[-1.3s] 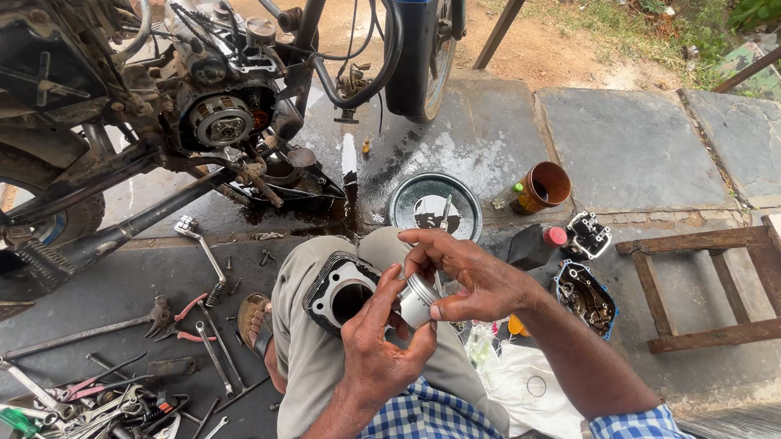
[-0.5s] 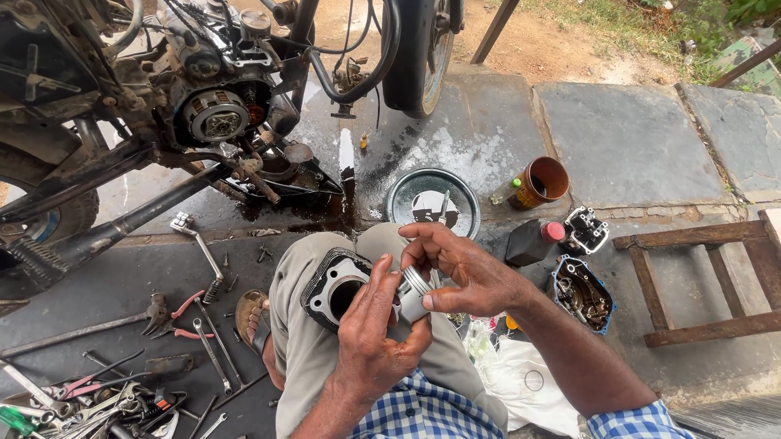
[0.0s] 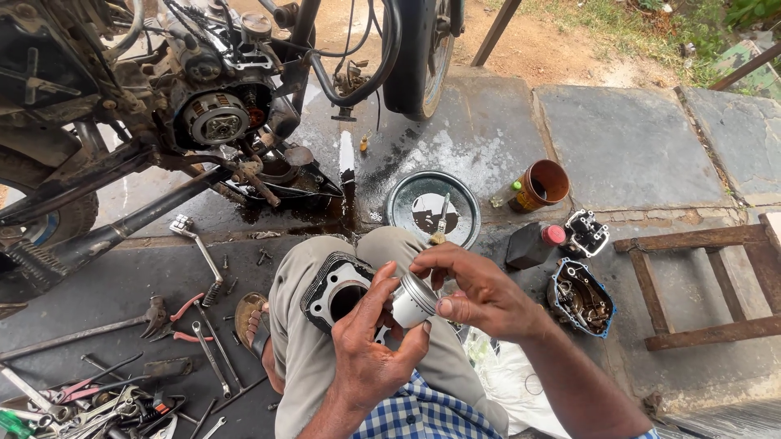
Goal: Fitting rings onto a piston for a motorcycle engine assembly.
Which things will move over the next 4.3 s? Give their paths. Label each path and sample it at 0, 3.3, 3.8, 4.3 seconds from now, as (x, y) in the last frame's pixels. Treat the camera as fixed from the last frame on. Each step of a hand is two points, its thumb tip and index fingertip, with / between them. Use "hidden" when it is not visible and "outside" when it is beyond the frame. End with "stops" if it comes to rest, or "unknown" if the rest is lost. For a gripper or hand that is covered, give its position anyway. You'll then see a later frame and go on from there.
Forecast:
silver piston: (412, 301) hidden hidden (364, 354)
thin metal piston ring: (533, 383) (511, 366) (478, 331) (481, 311)
thin metal piston ring: (533, 383) (511, 366) (479, 330) (481, 311)
right hand: (441, 309)/(418, 267) (506, 361)/(506, 364) (490, 338)/(488, 340) (527, 318)/(518, 319)

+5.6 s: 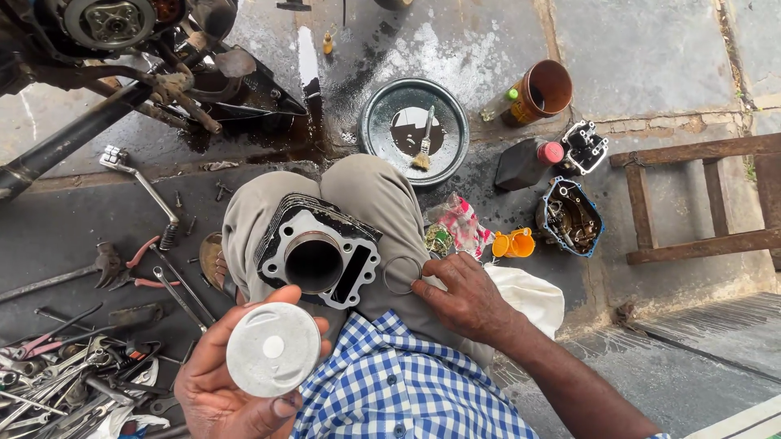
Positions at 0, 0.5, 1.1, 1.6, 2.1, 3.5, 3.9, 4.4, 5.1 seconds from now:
silver piston: (272, 350) (276, 351) (283, 354) (298, 345) (306, 348) (323, 335) (334, 333) (367, 302) (376, 315)
thin metal piston ring: (403, 276) (407, 272) (405, 285) (405, 285) (405, 285) (407, 281) (429, 295) (390, 306) (378, 310)
thin metal piston ring: (403, 276) (406, 273) (436, 246) (429, 262) (393, 216) (384, 214) stops
left hand: (288, 385)/(258, 301) (288, 383)/(262, 302) (296, 386)/(270, 308) (311, 382)/(287, 304) (316, 388)/(291, 313) (332, 374)/(308, 297) (342, 374)/(320, 296) (369, 342)/(348, 275) (376, 369)/(360, 283)
right hand: (431, 297)/(417, 285) (429, 295)/(423, 289) (461, 250)/(458, 248) (459, 262)/(457, 263) (414, 222)/(417, 217) (435, 306)/(423, 290) (453, 310)/(451, 310) (424, 340)/(439, 339) (409, 347)/(414, 348)

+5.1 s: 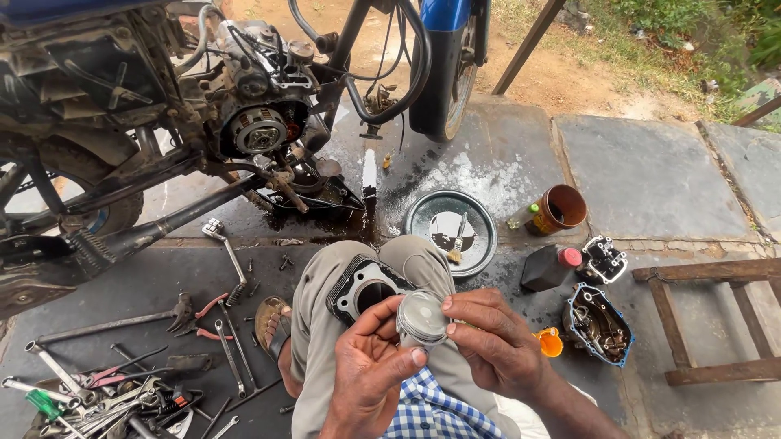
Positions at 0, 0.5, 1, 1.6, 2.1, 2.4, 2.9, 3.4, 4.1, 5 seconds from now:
left hand: (421, 353)/(409, 298) (395, 335)/(413, 289) (410, 352)/(416, 291) (402, 345)/(424, 297) (404, 342)/(425, 296) (405, 345)/(425, 297) (404, 347)/(422, 299) (414, 346)/(412, 291) (421, 348)/(410, 291) (412, 342)/(403, 290)
right hand: (447, 338)/(452, 328) (453, 337)/(450, 332) (459, 341)/(455, 338) (455, 341)/(453, 339) (459, 340)/(454, 335) (456, 346)/(453, 334) (454, 346)/(452, 336) (429, 357)/(455, 319) (430, 355)/(458, 308) (429, 344)/(449, 301)

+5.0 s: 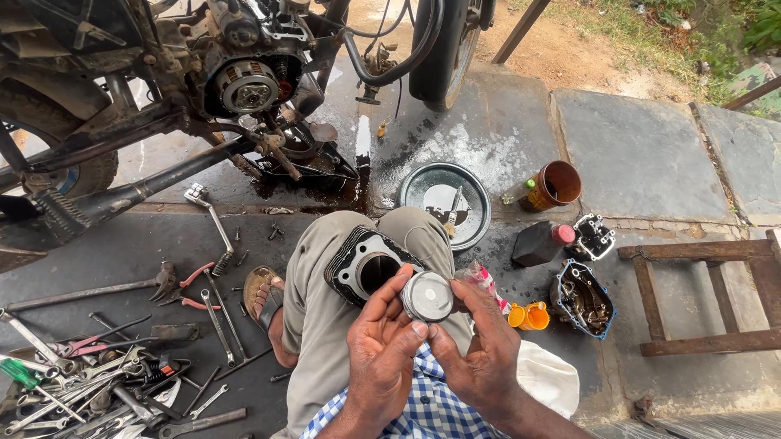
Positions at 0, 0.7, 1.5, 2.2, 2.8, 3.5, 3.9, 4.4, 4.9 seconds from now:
left hand: (419, 326)/(408, 271) (403, 307)/(403, 276) (400, 305)/(398, 271) (399, 304)/(398, 272) (400, 300)/(396, 273) (392, 300)/(393, 273) (395, 295)/(399, 271) (397, 294)/(401, 274) (398, 289)/(402, 273)

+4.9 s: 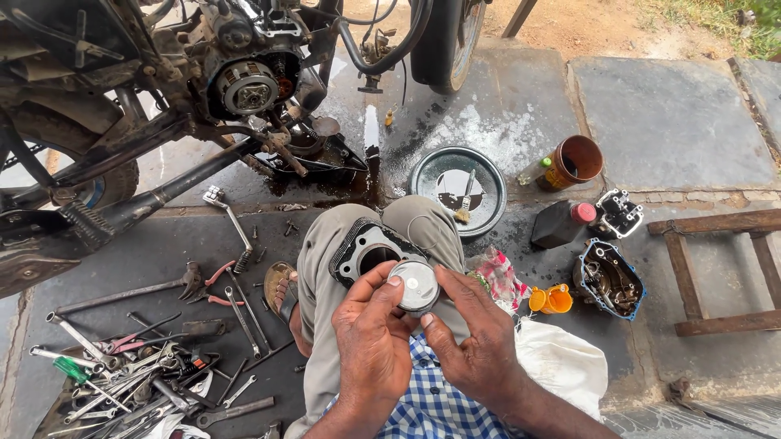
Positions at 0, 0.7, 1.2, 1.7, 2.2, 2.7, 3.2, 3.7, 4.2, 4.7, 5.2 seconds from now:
silver piston: (412, 287) (415, 283) (412, 285) (425, 301) (421, 303) (422, 308) (423, 311) (429, 294) (428, 276) (432, 287) (435, 286)
thin metal piston ring: (412, 285) (415, 280) (412, 284) (425, 300) (422, 301) (422, 305) (423, 308) (429, 293) (429, 273) (443, 281) (444, 281)
left hand: (391, 281)/(397, 264) (390, 275)/(401, 260) (392, 283)/(397, 259) (409, 298)/(413, 271) (413, 297)/(420, 276) (415, 295)/(424, 283) (409, 294)/(420, 278) (402, 281)/(421, 261) (401, 280)/(410, 248) (435, 314)/(418, 262) (437, 315)/(420, 266)
right hand: (431, 318)/(440, 269) (429, 316)/(441, 266) (436, 312)/(441, 268) (449, 284)/(441, 268) (443, 288)/(441, 279) (442, 294)/(444, 290) (444, 291)/(437, 285) (451, 279)/(442, 271) (431, 308)/(438, 290) (462, 306)/(469, 292) (464, 308)/(472, 302)

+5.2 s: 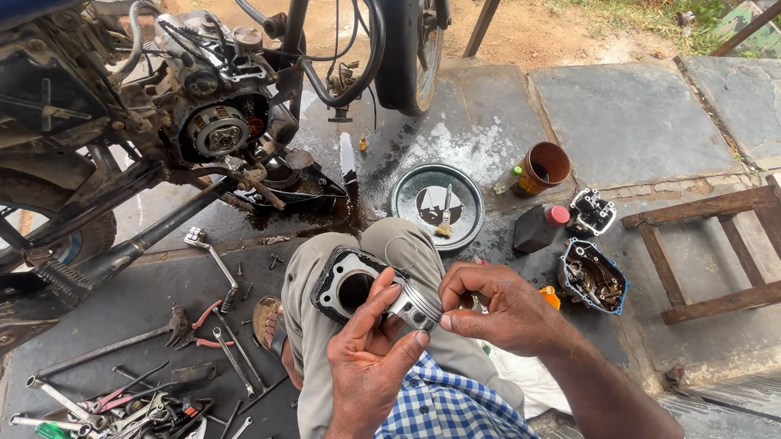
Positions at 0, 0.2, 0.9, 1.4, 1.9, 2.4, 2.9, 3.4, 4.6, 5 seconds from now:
left hand: (418, 336)/(398, 288) (419, 335)/(398, 289) (418, 333)/(393, 288) (415, 327)/(387, 285) (406, 326)/(379, 283) (394, 322)/(396, 272) (399, 320)/(400, 271) (415, 324)/(399, 269) stops
right hand: (443, 325)/(451, 319) (441, 326)/(449, 320) (440, 320)/(448, 315) (433, 319)/(438, 310) (434, 322)/(437, 305) (446, 305)/(427, 258) (439, 305)/(425, 253) (440, 303)/(424, 253) (434, 311)/(422, 253) (432, 314)/(423, 252)

